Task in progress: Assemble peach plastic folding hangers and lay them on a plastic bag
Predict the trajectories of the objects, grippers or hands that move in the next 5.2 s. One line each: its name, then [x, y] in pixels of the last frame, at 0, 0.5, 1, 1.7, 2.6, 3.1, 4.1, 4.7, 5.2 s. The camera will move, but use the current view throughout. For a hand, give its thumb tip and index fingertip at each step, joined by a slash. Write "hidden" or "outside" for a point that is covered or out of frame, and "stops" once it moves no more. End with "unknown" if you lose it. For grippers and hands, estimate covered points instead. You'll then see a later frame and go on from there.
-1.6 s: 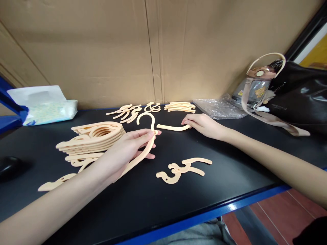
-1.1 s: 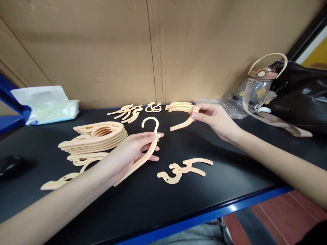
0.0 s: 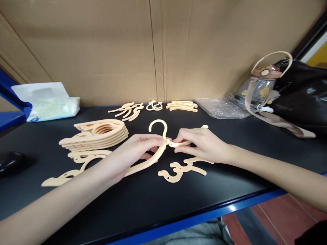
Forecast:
peach hanger body with hook: [159, 153] [161, 155] [162, 159] [162, 153] [182, 132] [183, 130] [185, 129] [188, 120] [178, 133]
peach curved hanger arm: [186, 142] [186, 144] [186, 144] [187, 144] [193, 125] [197, 126] [210, 130] [217, 131] [219, 130]
peach notched hanger end piece: [191, 161] [191, 161] [191, 161] [191, 161] [191, 161] [191, 161] [174, 139] [169, 145] [168, 148]
left hand: [168, 140]/[172, 143] [172, 144]/[175, 153] [174, 149]/[178, 153] [173, 144]/[174, 153] [164, 143]/[168, 142] [176, 162]/[177, 153] [168, 136]/[173, 132] [168, 150]/[182, 135] [172, 150]/[159, 161]
right hand: [176, 151]/[179, 147] [177, 155]/[176, 151] [176, 156]/[180, 156] [175, 152]/[180, 150] [188, 126]/[195, 128] [191, 125]/[195, 124] [178, 142]/[187, 160] [179, 145]/[178, 147] [178, 140]/[171, 132]

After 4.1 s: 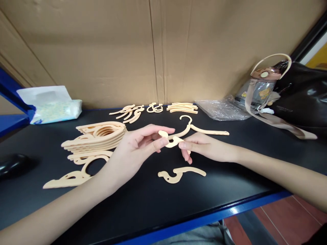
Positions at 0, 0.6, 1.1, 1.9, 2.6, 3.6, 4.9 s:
peach hanger body with hook: [185, 131] [188, 122] [178, 135] [172, 142] [173, 143] [182, 144] [162, 150]
peach curved hanger arm: [209, 132] [217, 133] [219, 132] [216, 132] [216, 132] [200, 130] [180, 149]
peach notched hanger end piece: [175, 141] [170, 147] [168, 150] [155, 146] [157, 147] [147, 133] [152, 135]
left hand: [168, 138]/[174, 135] [169, 152]/[182, 137] [172, 152]/[160, 163] [167, 149]/[151, 154] [165, 149]/[151, 157] [159, 150]/[163, 153] [154, 138]/[156, 136]
right hand: [178, 144]/[187, 162] [179, 147]/[178, 149] [179, 142]/[172, 134] [177, 141]/[176, 143] [178, 143]/[177, 145] [188, 145]/[187, 138] [181, 157]/[169, 150]

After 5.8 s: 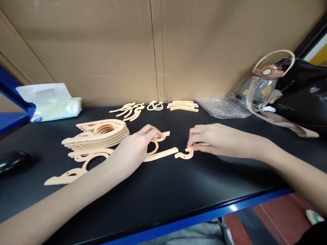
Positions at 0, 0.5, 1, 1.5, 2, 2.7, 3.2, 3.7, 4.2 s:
peach hanger body with hook: [148, 155] [145, 148] [142, 138] [143, 136] [143, 135] [145, 136] [146, 137] [165, 142] [171, 146]
peach curved hanger arm: [161, 154] [165, 153] [169, 148] [170, 150] [170, 149] [175, 150] [178, 152] [191, 145] [189, 154]
peach notched hanger end piece: [161, 137] [167, 136] [166, 131] [162, 121] [147, 114] [147, 118] [148, 119] [138, 141] [138, 143]
peach notched hanger end piece: [189, 152] [191, 146] [199, 150] [197, 157] [197, 159] [195, 158] [200, 152] [208, 129] [194, 136]
left hand: [144, 141]/[161, 137] [170, 155]/[167, 155] [173, 150]/[174, 152] [173, 150]/[176, 153] [172, 150]/[174, 154] [178, 153]/[180, 154] [179, 157]/[187, 155] [170, 156]/[185, 153] [174, 160]/[188, 150]
right hand: [194, 147]/[192, 152] [185, 151]/[188, 151] [180, 148]/[184, 153] [180, 150]/[187, 157] [180, 149]/[188, 157] [189, 149]/[196, 160] [194, 166]/[195, 162] [207, 134]/[208, 137] [199, 149]/[191, 136]

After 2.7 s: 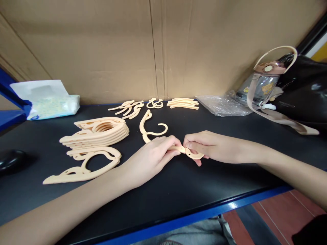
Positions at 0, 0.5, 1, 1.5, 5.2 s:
peach hanger body with hook: [145, 134] [145, 135] [165, 140] [171, 144] [101, 170]
peach curved hanger arm: [175, 148] [178, 150] [192, 142] [189, 152] hidden
peach notched hanger end piece: [147, 116] [148, 117] [138, 139] [138, 141] hidden
peach notched hanger end piece: [196, 156] [201, 150] [209, 127] [195, 133] hidden
left hand: [178, 151]/[181, 152] [180, 155]/[188, 152] [171, 154]/[186, 151] [174, 158]/[188, 148] [145, 179]/[166, 165]
right hand: [190, 146]/[197, 158] [196, 164]/[196, 160] [207, 132]/[209, 134] [200, 147]/[191, 134] [182, 149]/[178, 144]

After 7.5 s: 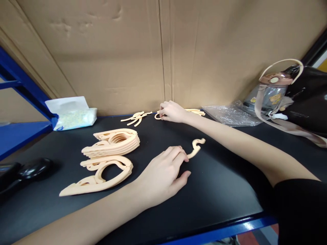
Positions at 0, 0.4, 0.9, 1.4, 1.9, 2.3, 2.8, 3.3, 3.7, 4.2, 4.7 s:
peach notched hanger end piece: [196, 149] [210, 186] [200, 171] stops
peach notched hanger end piece: [169, 161] [183, 185] [181, 183] [177, 175] [172, 168] stops
peach hanger hook: [158, 116] [162, 120] [183, 147] [183, 147] [183, 147] [183, 147] [182, 151] [193, 133] [192, 132] [192, 129] [187, 131]
peach curved hanger arm: [190, 117] [190, 117] [190, 117] [191, 120] [198, 157] [193, 151] [184, 145] [189, 147] [188, 153] [170, 151] [170, 155]
peach curved hanger arm: hidden hidden [188, 114] [191, 117] [199, 152] [195, 147] [192, 142] stops
left hand: [186, 172]/[188, 164] [197, 186]/[190, 179] [191, 180]/[197, 160] [192, 181]/[194, 173] [186, 170]/[186, 148] [161, 165]/[182, 147] [168, 154]/[175, 146] [174, 156]/[174, 151] [167, 150]/[170, 146] [161, 129]/[163, 124] [177, 140]/[180, 139]
right hand: [161, 117]/[162, 118] [166, 123]/[169, 124] [192, 132]/[189, 131] [194, 120]/[194, 121] [195, 147]/[191, 145] [198, 152]/[190, 146] [193, 158]/[195, 154] [205, 135]/[207, 138] [201, 130]/[203, 132] [196, 128]/[192, 128] [194, 132]/[185, 131]

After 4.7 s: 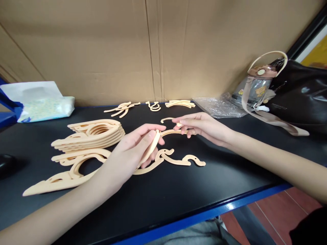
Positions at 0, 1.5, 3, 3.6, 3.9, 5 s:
peach hanger hook: [171, 120] [178, 129] [159, 118] [150, 121] [150, 123] [158, 130]
peach curved hanger arm: [152, 146] [165, 144] [141, 166] [140, 167] [140, 168] [139, 173]
peach curved hanger arm: [174, 131] [174, 131] [174, 131] [172, 133] [170, 139] [172, 147]
left hand: [160, 130]/[165, 130] [169, 148]/[167, 152] [169, 139]/[167, 135] [160, 134]/[163, 135] [160, 134]/[164, 137] [165, 143]/[168, 142]
right hand: [180, 123]/[172, 122] [178, 145]/[171, 141] [177, 133]/[173, 128] [179, 133]/[181, 139] [179, 143]/[179, 147] [179, 151]/[179, 150]

